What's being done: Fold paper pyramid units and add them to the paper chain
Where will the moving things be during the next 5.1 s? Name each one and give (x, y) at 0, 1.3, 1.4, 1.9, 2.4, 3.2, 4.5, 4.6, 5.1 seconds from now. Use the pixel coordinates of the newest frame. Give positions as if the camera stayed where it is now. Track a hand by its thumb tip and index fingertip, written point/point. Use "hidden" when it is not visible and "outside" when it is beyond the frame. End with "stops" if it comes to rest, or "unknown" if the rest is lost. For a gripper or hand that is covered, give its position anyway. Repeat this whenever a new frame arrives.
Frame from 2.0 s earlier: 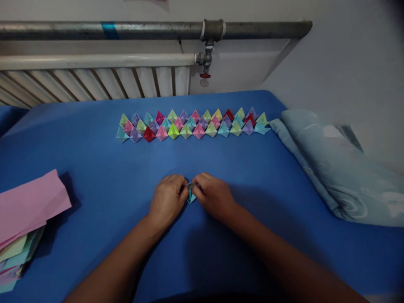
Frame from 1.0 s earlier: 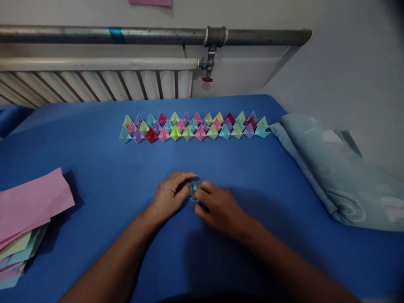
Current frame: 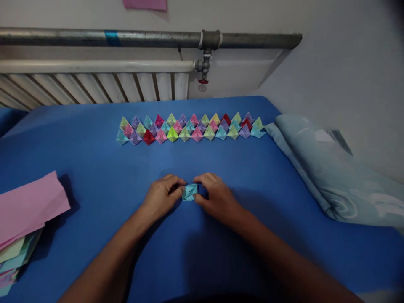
light blue paper pyramid unit: (190, 192) (192, 196) (192, 195) (193, 194) (194, 196) (192, 196) (196, 199) (193, 197) (197, 197)
left hand: (183, 188)/(188, 187) (186, 189)/(185, 195) (186, 189)/(185, 195) (186, 193)/(186, 194) (186, 192)/(187, 191) (178, 190)/(181, 191) (189, 206)/(190, 205) (187, 206)/(189, 204) (200, 207)/(198, 208)
right hand: (196, 192)/(191, 184) (196, 186)/(196, 190) (196, 187)/(195, 189) (199, 190)/(194, 188) (202, 187)/(198, 183) (211, 202)/(207, 204) (199, 207)/(195, 206) (203, 203)/(199, 199) (210, 192)/(210, 192)

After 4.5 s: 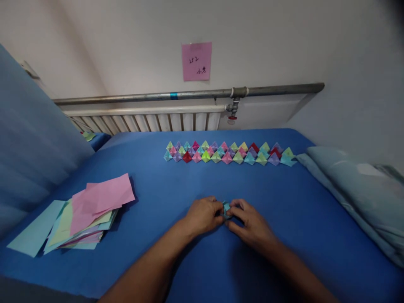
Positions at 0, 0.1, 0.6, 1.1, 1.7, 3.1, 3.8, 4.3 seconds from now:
light blue paper pyramid unit: (227, 210) (224, 207) (228, 207) (188, 169) (161, 148) stops
left hand: (220, 216)/(220, 215) (218, 215)/(220, 214) (231, 218)/(229, 219) (187, 175)/(187, 179) (161, 151)/(161, 152) (158, 150)/(161, 147) (204, 186)/(213, 181) (165, 186)/(171, 178)
right hand: (229, 218)/(226, 216) (234, 215)/(230, 210) (240, 205)/(240, 205) (222, 193)/(220, 196) (207, 185)/(205, 190) (206, 185)/(204, 189) (206, 188)/(203, 191) (207, 190)/(202, 193)

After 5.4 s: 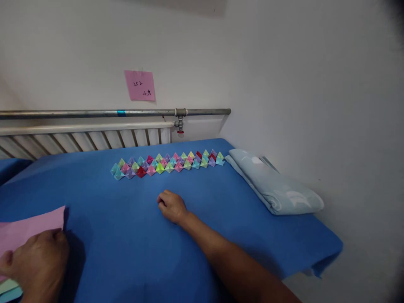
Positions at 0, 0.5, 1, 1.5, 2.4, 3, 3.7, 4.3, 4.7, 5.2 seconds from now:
pink square paper sheet: hidden (102, 201) (178, 214) (172, 213) (171, 208) (172, 208) (173, 227) (176, 233) (173, 229) (174, 227)
right hand: (161, 203)/(158, 205) (166, 200)/(161, 201) (200, 201)/(193, 196) (193, 211)/(186, 212) (187, 208)/(191, 213) (188, 208)/(184, 197) (189, 232)/(186, 223) (198, 242)/(192, 242) (197, 237)/(195, 241) (196, 235)/(198, 241)

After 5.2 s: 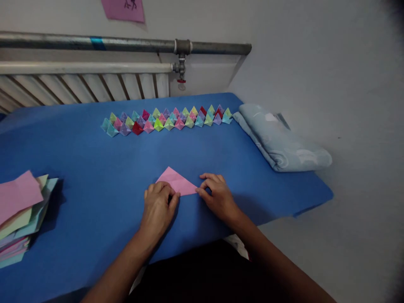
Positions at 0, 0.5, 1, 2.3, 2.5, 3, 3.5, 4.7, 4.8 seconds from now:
pink square paper sheet: (175, 182) (176, 185) (176, 184) (190, 220) (188, 212) (190, 218) (189, 217) (189, 204) (189, 203)
left hand: (176, 193)/(175, 198) (170, 193)/(175, 188) (175, 201)/(186, 194) (181, 204)/(186, 199) (171, 194)/(175, 186) (183, 200)/(189, 196) (178, 215)/(185, 211) (186, 216)/(187, 214) (186, 216)/(187, 213)
right hand: (198, 188)/(200, 193) (201, 189)/(201, 190) (198, 192)/(192, 184) (187, 206)/(180, 190) (187, 200)/(183, 185) (190, 202)/(181, 187) (210, 232)/(194, 225) (207, 212)/(206, 214) (208, 213)/(206, 214)

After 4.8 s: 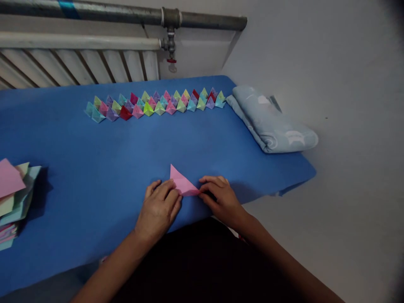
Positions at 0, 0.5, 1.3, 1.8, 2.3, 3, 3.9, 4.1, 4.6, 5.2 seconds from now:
pink square paper sheet: (182, 183) (182, 182) (182, 183) (181, 184) (181, 183) (182, 189) (176, 121) (171, 123) (172, 127) (175, 134)
left hand: (179, 195)/(181, 192) (180, 193)/(181, 193) (179, 189)/(178, 190) (177, 188)/(174, 189) (178, 196)/(188, 190) (172, 202)/(179, 198) (171, 119)/(166, 127) (165, 123)/(161, 129) (166, 126)/(164, 131) (170, 129)/(166, 135)
right hand: (200, 192)/(199, 193) (202, 190)/(201, 194) (200, 188)/(202, 194) (201, 190)/(205, 193) (206, 190)/(203, 191) (186, 186)/(185, 185) (178, 112)/(183, 115) (189, 107)/(188, 114) (182, 115)/(177, 112) (182, 116)/(178, 110)

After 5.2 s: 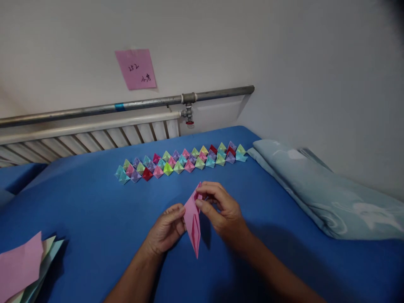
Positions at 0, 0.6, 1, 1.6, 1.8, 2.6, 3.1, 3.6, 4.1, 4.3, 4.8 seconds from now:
pink square paper sheet: (193, 219) (191, 218) (193, 218) (193, 216) (194, 213) (197, 210) (196, 213) (192, 220) stops
left hand: (187, 207)/(183, 212) (187, 208)/(185, 210) (187, 208)/(186, 212) (185, 207)/(185, 210) (186, 205)/(185, 209) (189, 203)/(187, 212) (187, 202)/(184, 216) (190, 204)/(185, 212) (188, 206)/(185, 210) (187, 203)/(190, 204) (194, 218)/(192, 202)
right hand: (200, 200)/(195, 193) (201, 201)/(195, 195) (198, 202)/(196, 200) (205, 200)/(197, 200) (203, 201)/(195, 202) (193, 213)/(186, 214) (195, 214)/(188, 221) (192, 220)/(186, 224) (191, 222)/(190, 226) (191, 218)/(190, 219) (192, 219)/(190, 215)

